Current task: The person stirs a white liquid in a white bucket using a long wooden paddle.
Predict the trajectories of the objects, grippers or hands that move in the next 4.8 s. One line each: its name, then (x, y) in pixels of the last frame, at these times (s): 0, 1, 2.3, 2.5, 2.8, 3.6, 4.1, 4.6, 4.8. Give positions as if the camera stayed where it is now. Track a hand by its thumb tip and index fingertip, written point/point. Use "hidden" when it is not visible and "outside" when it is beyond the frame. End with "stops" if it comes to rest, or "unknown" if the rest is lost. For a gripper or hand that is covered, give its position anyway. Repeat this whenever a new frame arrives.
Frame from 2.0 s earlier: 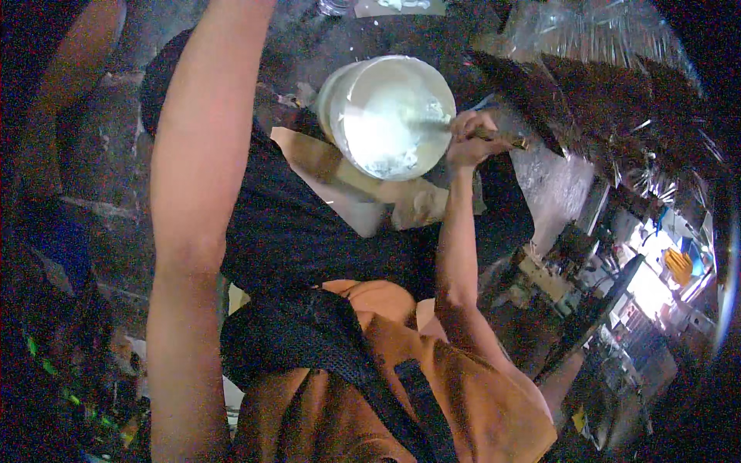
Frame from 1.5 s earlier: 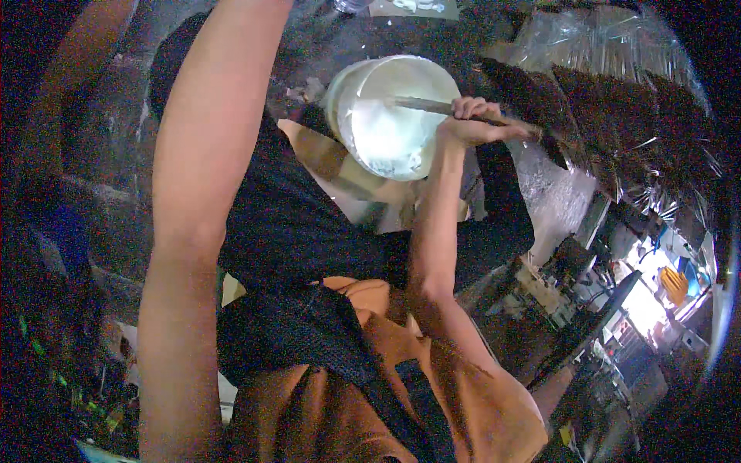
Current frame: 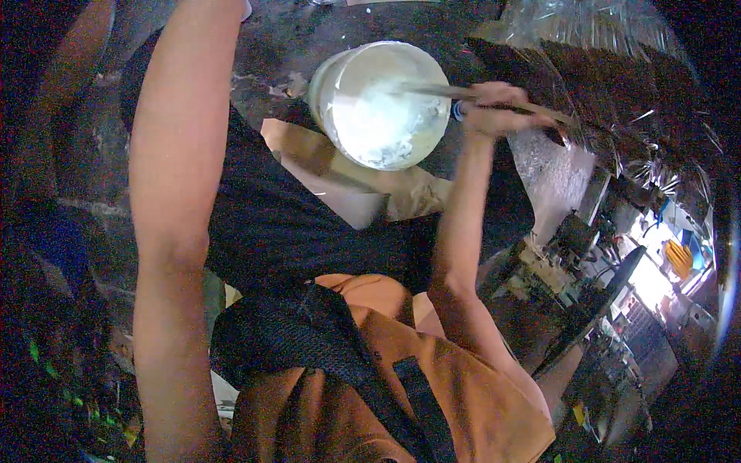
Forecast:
long wooden paddle: (472, 96) (455, 109) (441, 116) (455, 125) (473, 134) (493, 137) (506, 141) (519, 159) (526, 167)
right hand: (555, 127)/(505, 101) (556, 121)/(502, 100) (530, 138)/(487, 110) (546, 147)/(503, 122) (567, 169)/(523, 136) (591, 184)/(557, 141) (623, 219)/(591, 168) (614, 260)/(591, 189) (623, 272)/(597, 205)

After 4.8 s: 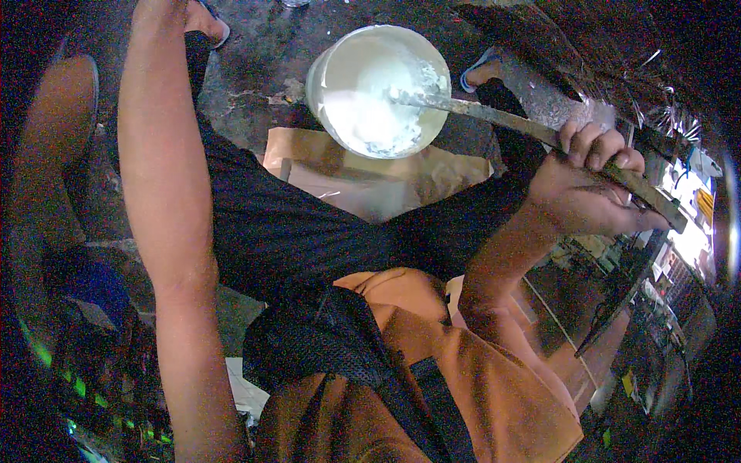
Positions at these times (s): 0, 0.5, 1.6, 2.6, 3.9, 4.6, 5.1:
long wooden paddle: (533, 130) (550, 137) (547, 121) (481, 78) (480, 71) (465, 69) (441, 69)
right hand: (658, 237)/(620, 164) (681, 270)/(653, 199) (688, 235)/(656, 167) (581, 78)/(536, 57) (597, 90)/(549, 57) (577, 55)/(526, 40) (534, 41)/(491, 42)

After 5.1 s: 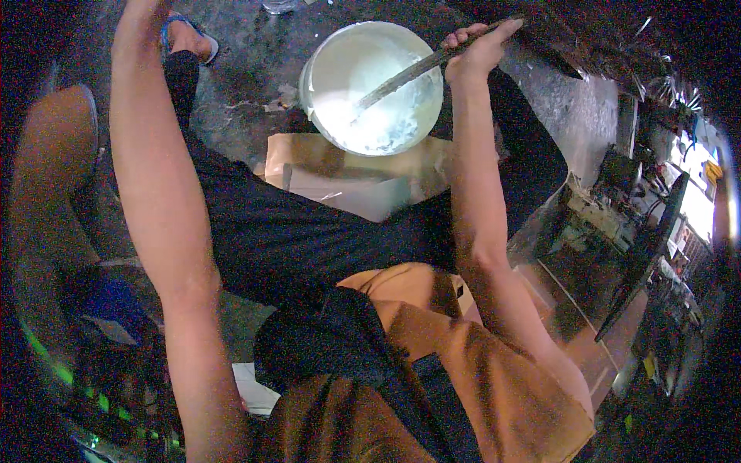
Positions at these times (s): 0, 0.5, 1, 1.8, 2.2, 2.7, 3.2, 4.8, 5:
long wooden paddle: (431, 61) (461, 57) (441, 61) (439, 52) (439, 58) (450, 56) (419, 66) (429, 53) (437, 44)
right hand: (521, 23)/(478, 28) (585, 24)/(537, 22) (534, 16)/(495, 28) (559, 19)/(519, 22) (532, 23)/(493, 28) (567, 24)/(526, 24) (520, 7)/(482, 22) (560, 12)/(515, 13) (537, 19)/(490, 23)

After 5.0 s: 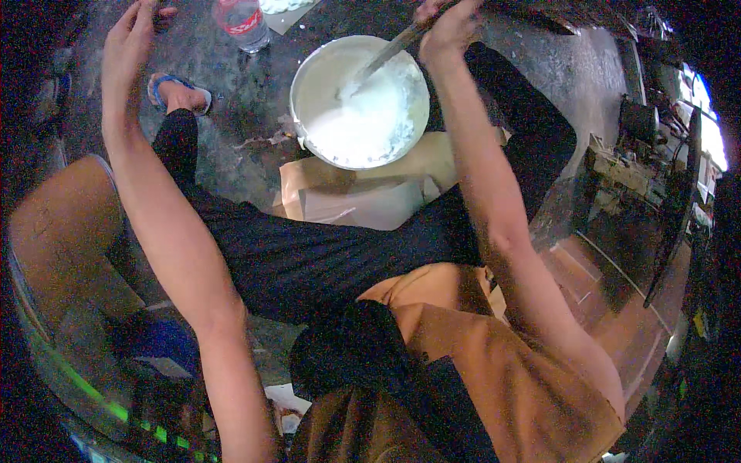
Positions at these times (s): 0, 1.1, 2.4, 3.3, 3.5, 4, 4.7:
long wooden paddle: (401, 42) (406, 46) (393, 52) (403, 68) (428, 68) (410, 66) (431, 41)
right hand: outside/(447, 4) (463, 7)/(426, 24) (459, 9)/(417, 28) (470, 16)/(422, 36) (512, 14)/(454, 35) (464, 39)/(418, 49) (561, 16)/(484, 12)

